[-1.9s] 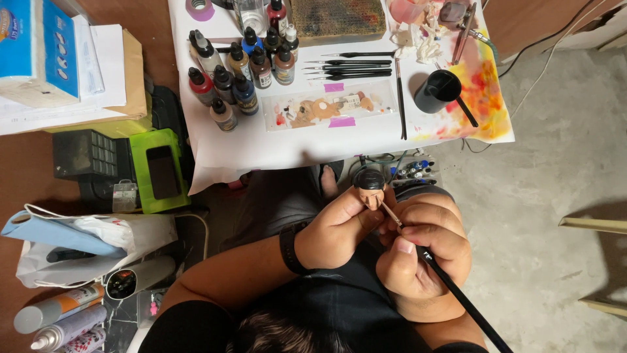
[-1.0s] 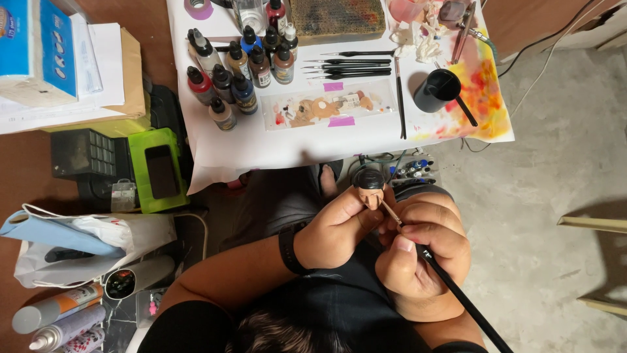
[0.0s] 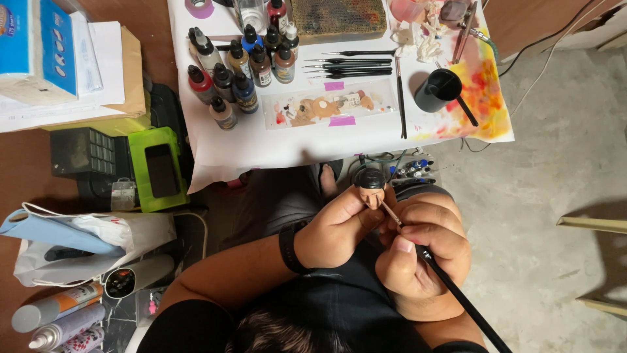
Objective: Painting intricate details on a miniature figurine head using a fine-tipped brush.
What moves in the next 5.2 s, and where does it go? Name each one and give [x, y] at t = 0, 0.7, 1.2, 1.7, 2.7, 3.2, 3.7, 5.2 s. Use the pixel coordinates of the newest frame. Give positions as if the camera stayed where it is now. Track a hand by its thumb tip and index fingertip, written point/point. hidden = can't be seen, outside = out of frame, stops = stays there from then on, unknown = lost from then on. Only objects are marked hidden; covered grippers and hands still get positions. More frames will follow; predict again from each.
long black fine-tipped paintbrush: [454, 288] [455, 290] [454, 287] [458, 289] [463, 283] [475, 259] [469, 265] [467, 265]
right hand: [406, 236]/[412, 235] [408, 238]/[414, 237] [407, 236]/[413, 235] [410, 235]/[415, 237] [412, 227]/[417, 231] [427, 223]/[432, 224] [420, 221]/[425, 224] [418, 219]/[422, 225]

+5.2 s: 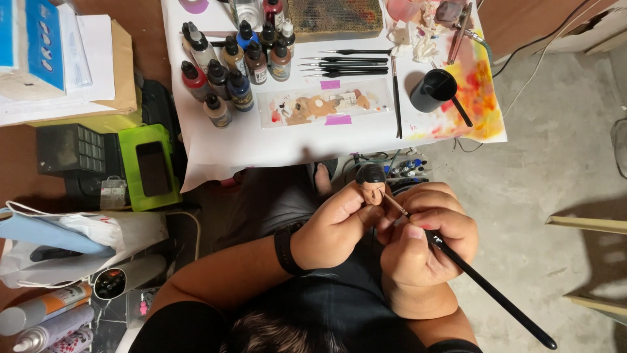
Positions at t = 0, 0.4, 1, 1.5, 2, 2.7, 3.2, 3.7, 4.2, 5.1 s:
miniature figurine head with black hair: [371, 184] [372, 184] [371, 182] [287, 156] [266, 143] [274, 142] [314, 160] [353, 178] stops
long black fine-tipped paintbrush: [463, 266] [466, 264] [474, 254] [397, 141] [375, 96] [373, 97] [421, 181] [449, 265] [443, 266] [463, 245]
left hand: [381, 207]/[369, 213] [380, 208]/[371, 214] [377, 205]/[372, 208] [303, 172]/[314, 167] [278, 158]/[288, 154] [285, 156]/[295, 154] [325, 178]/[321, 191] [363, 201]/[354, 215] [363, 200]/[357, 210] [368, 205]/[357, 218]
right hand: [415, 219]/[418, 225] [420, 221]/[422, 225] [427, 218]/[432, 220] [364, 127]/[368, 124] [345, 94]/[344, 100] [343, 93]/[342, 99] [392, 181]/[398, 171] [417, 246]/[419, 241] [409, 239]/[411, 237] [430, 223]/[431, 218]

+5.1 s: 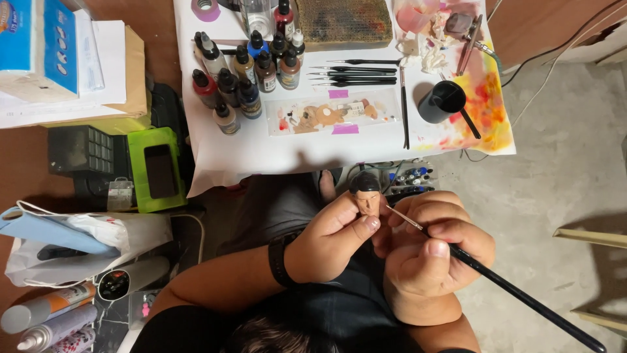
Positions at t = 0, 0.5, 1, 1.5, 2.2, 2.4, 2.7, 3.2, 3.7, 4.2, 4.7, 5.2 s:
long black fine-tipped paintbrush: [475, 265] [469, 276] [462, 276] [460, 275] stops
right hand: [441, 241]/[442, 235] [433, 244]/[436, 237] [425, 243]/[429, 236] [421, 241]/[423, 234] [422, 237]/[426, 233] [422, 237]/[426, 233] [422, 240]/[426, 234] [418, 240]/[422, 233] [419, 239]/[423, 233] [419, 238]/[423, 232] stops

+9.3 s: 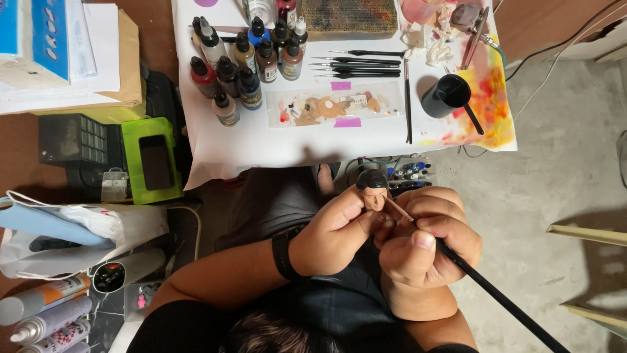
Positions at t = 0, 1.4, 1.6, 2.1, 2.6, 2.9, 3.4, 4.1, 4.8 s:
miniature figurine head with black hair: [372, 189] [372, 189] [371, 189] [372, 189] [372, 190] [371, 187] [363, 170] [371, 178] [381, 181]
long black fine-tipped paintbrush: [468, 269] [467, 268] [467, 268] [467, 268] [475, 268] [474, 266] [472, 223] [491, 252] [492, 255]
left hand: [380, 211]/[373, 218] [379, 212]/[372, 219] [380, 212]/[373, 219] [379, 212]/[374, 219] [379, 212]/[372, 221] [379, 212]/[369, 219] [380, 189]/[382, 201] [375, 205]/[370, 212] [383, 205]/[377, 211]
right hand: [428, 233]/[429, 229] [427, 231]/[429, 227] [427, 230]/[427, 226] [427, 230]/[430, 226] [436, 234]/[439, 228] [432, 230]/[433, 227] [430, 198]/[423, 197] [452, 224]/[442, 222] [454, 230]/[442, 226]

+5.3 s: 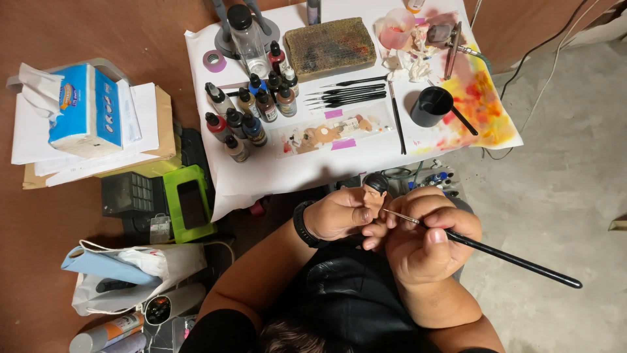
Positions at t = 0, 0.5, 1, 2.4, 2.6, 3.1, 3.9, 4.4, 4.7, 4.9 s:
long black fine-tipped paintbrush: [473, 244] [485, 249] [485, 244] [473, 237] [472, 236] [469, 236] [467, 234] stops
left hand: [375, 213]/[367, 220] [392, 211]/[389, 223] [393, 213]/[390, 225] [394, 210]/[391, 215] [393, 210]/[394, 213] stops
right hand: [437, 230]/[429, 226] [447, 225]/[442, 223] [447, 219]/[441, 219] [432, 209]/[427, 210] [429, 207]/[425, 210] [425, 207]/[422, 208] stops

